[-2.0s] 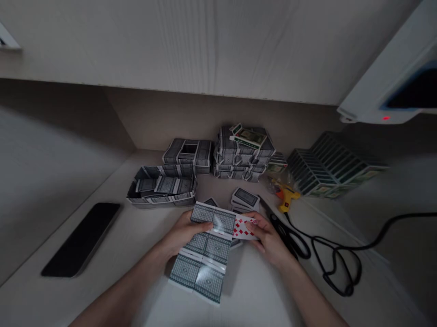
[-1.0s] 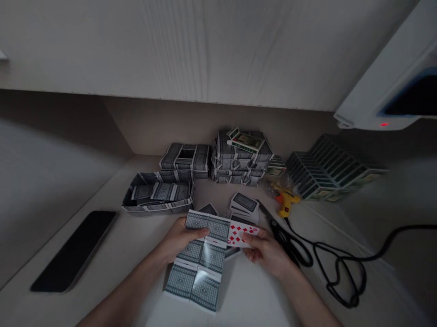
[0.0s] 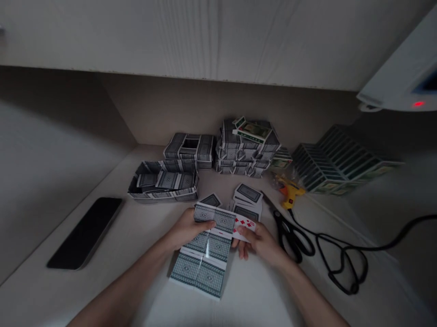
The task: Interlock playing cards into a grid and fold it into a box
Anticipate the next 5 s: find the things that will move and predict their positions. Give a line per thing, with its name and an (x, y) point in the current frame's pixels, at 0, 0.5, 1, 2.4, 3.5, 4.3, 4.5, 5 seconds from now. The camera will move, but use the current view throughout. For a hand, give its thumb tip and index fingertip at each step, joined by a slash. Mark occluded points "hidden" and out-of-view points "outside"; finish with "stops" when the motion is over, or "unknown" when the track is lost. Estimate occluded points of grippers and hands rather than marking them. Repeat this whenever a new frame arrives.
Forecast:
grid of interlocked playing cards: (204, 247) (209, 246) (210, 248) (230, 247) (228, 234) (216, 250) stops
ten of diamonds card: (243, 228) (244, 224) (244, 226) (223, 201) (215, 192) (220, 204) stops
jack of diamonds card: hidden hidden hidden hidden hidden (242, 224) (244, 223) (249, 230)
left hand: (217, 224)/(215, 222) (218, 224)/(217, 222) (220, 225)/(218, 222) (222, 228)/(220, 215) (219, 228)/(214, 206) (212, 227)/(216, 217) stops
right hand: (237, 226)/(235, 242) (237, 225)/(238, 234) (238, 224)/(239, 240) (242, 223)/(240, 221) (261, 211)/(245, 217) (244, 233)/(239, 210) (244, 231)/(242, 215) (250, 216)/(253, 221)

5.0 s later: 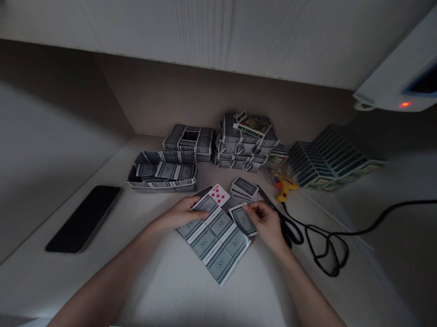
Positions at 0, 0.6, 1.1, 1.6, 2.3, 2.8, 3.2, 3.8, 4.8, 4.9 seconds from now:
grid of interlocked playing cards: (214, 237) (212, 238) (215, 234) (219, 228) (213, 229) (205, 229) (204, 229) (207, 227) (210, 209) (211, 209)
ten of diamonds card: (218, 195) (218, 196) (219, 193) (220, 188) (223, 190) (224, 195) (225, 196) (227, 194) (239, 189) (240, 189)
jack of diamonds card: (244, 220) (239, 206) (245, 201) (243, 198) (243, 205) (238, 215) (237, 215) (236, 214) (239, 210) (239, 210)
left hand: (210, 215)/(213, 207) (211, 215)/(214, 207) (213, 213)/(215, 207) (207, 211)/(214, 195) (206, 205)/(207, 189) (204, 198)/(202, 193) (204, 197)/(203, 194) (197, 190)/(200, 189) (214, 207)/(208, 191) (214, 207)/(207, 191)
right hand: (246, 207)/(248, 212) (246, 207)/(253, 205) (252, 209)/(257, 203) (247, 202)/(248, 199) (249, 205)/(245, 205) (244, 211)/(244, 218) (243, 212)/(243, 219) (239, 212)/(235, 216) (238, 212)/(232, 214) (239, 210)/(232, 213)

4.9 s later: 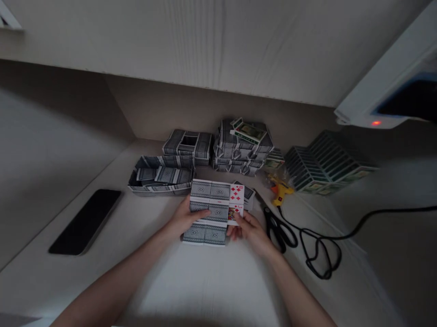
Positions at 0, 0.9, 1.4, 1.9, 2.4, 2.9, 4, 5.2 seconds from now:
grid of interlocked playing cards: (208, 213) (207, 212) (207, 212) (196, 203) (199, 205) (197, 202) (190, 194) (196, 203)
ten of diamonds card: (236, 193) (236, 195) (236, 196) (226, 179) (229, 185) (226, 184) (215, 168) (226, 181)
jack of diamonds card: (235, 214) (235, 215) (235, 216) (224, 203) (228, 206) (225, 203) (218, 188) (226, 203)
queen of diamonds card: hidden hidden hidden (221, 226) (229, 222) (233, 213) (226, 213) (226, 226)
left hand: (210, 211)/(205, 195) (211, 210)/(206, 195) (211, 210)/(205, 196) (199, 201)/(197, 189) (201, 203)/(197, 189) (200, 200)/(194, 188) (190, 193)/(184, 181) (198, 198)/(192, 187)
right hand: (234, 214)/(228, 217) (237, 216)/(238, 217) (234, 216)/(230, 211) (231, 222)/(231, 213) (226, 230)/(231, 209) (244, 211)/(244, 210) (232, 219)/(232, 219) (232, 226)/(235, 235)

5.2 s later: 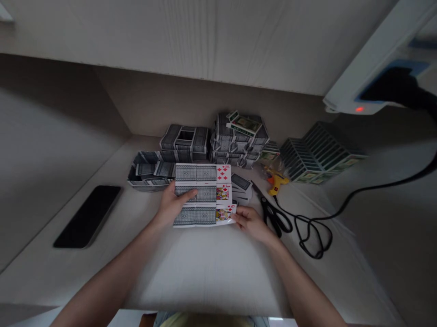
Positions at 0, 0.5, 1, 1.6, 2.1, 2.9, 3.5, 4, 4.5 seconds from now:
grid of interlocked playing cards: (195, 194) (196, 195) (198, 196) (198, 197) (205, 204) (205, 203) (205, 203) (195, 197) (199, 205)
ten of diamonds card: (223, 173) (223, 174) (224, 176) (224, 176) (234, 186) (235, 187) (235, 187) (225, 176) (231, 191)
jack of diamonds card: (224, 193) (224, 193) (225, 195) (225, 195) (232, 207) (232, 207) (232, 207) (224, 199) (226, 211)
queen of diamonds card: (225, 214) (225, 214) (225, 215) (225, 216) (229, 229) (229, 229) (229, 229) (224, 223) (221, 232)
left hand: (197, 189)/(190, 180) (198, 191)/(191, 182) (200, 192)/(193, 183) (200, 192)/(193, 183) (207, 200)/(202, 189) (207, 200)/(203, 188) (207, 199)/(202, 188) (190, 188)/(190, 183) (196, 194)/(196, 188)
right hand: (230, 214)/(234, 223) (228, 216)/(225, 222) (226, 218)/(226, 224) (226, 218)/(227, 225) (236, 206)/(229, 202) (237, 207)/(230, 202) (236, 207)/(230, 202) (235, 207)/(232, 200) (234, 217)/(231, 201)

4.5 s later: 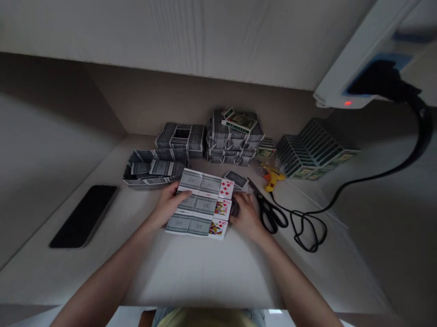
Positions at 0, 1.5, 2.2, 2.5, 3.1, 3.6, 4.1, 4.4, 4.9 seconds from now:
grid of interlocked playing cards: (195, 203) (183, 183) (184, 181) (187, 183) (190, 184) stops
ten of diamonds card: (227, 188) (189, 152) (189, 150) (192, 151) stops
jack of diamonds card: (223, 208) (203, 162) (203, 160) (206, 162) (208, 160) (207, 162) stops
queen of diamonds card: (218, 229) (217, 173) (218, 171) (220, 172) stops
king of diamonds card: (235, 208) (226, 197) (232, 199) (227, 201) (230, 198) (228, 201) (231, 202) (228, 201) (237, 197)
left hand: (192, 192)/(193, 186) (172, 180)/(169, 172) (173, 180)/(170, 174) (176, 181)/(173, 176) (180, 180)/(175, 177) unknown
right hand: (231, 214)/(228, 199) (230, 207)/(230, 191) (233, 201)/(238, 197) (230, 203)/(231, 201) (232, 197)/(232, 196) (232, 198)/(232, 194) (234, 201)/(232, 200) (233, 199)/(229, 199) (238, 197)/(234, 196)

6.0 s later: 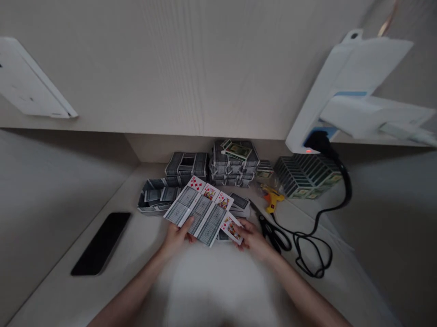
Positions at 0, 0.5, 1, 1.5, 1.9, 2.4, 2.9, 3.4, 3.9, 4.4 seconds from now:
grid of interlocked playing cards: (196, 214) (199, 217) (199, 222) (195, 219) (195, 213) (199, 209) (204, 229) (205, 232) stops
ten of diamonds card: (196, 184) (201, 186) (201, 190) (193, 189) (194, 183) (196, 180) (183, 202) (190, 204) stops
jack of diamonds card: (210, 193) (214, 196) (213, 200) (208, 198) (209, 191) (211, 188) (202, 199) (207, 204) stops
queen of diamonds card: (224, 202) (228, 206) (228, 210) (222, 206) (223, 199) (225, 196) (220, 197) (224, 205) stops
king of diamonds card: (233, 228) (234, 232) (233, 232) (229, 227) (229, 219) (231, 216) (237, 213) (238, 221) stops
left hand: (195, 219)/(194, 227) (198, 223)/(196, 231) (199, 228)/(197, 234) (195, 229)/(193, 239) (196, 223)/(195, 232) (201, 217)/(199, 225) (180, 226)/(186, 226) (199, 223)/(198, 216) stops
right hand: (233, 226)/(232, 227) (233, 230)/(233, 230) (229, 232)/(230, 229) (223, 228)/(225, 223) (225, 226)/(225, 216) (225, 222)/(225, 213) (235, 214)/(235, 212) (235, 219)/(235, 223) stops

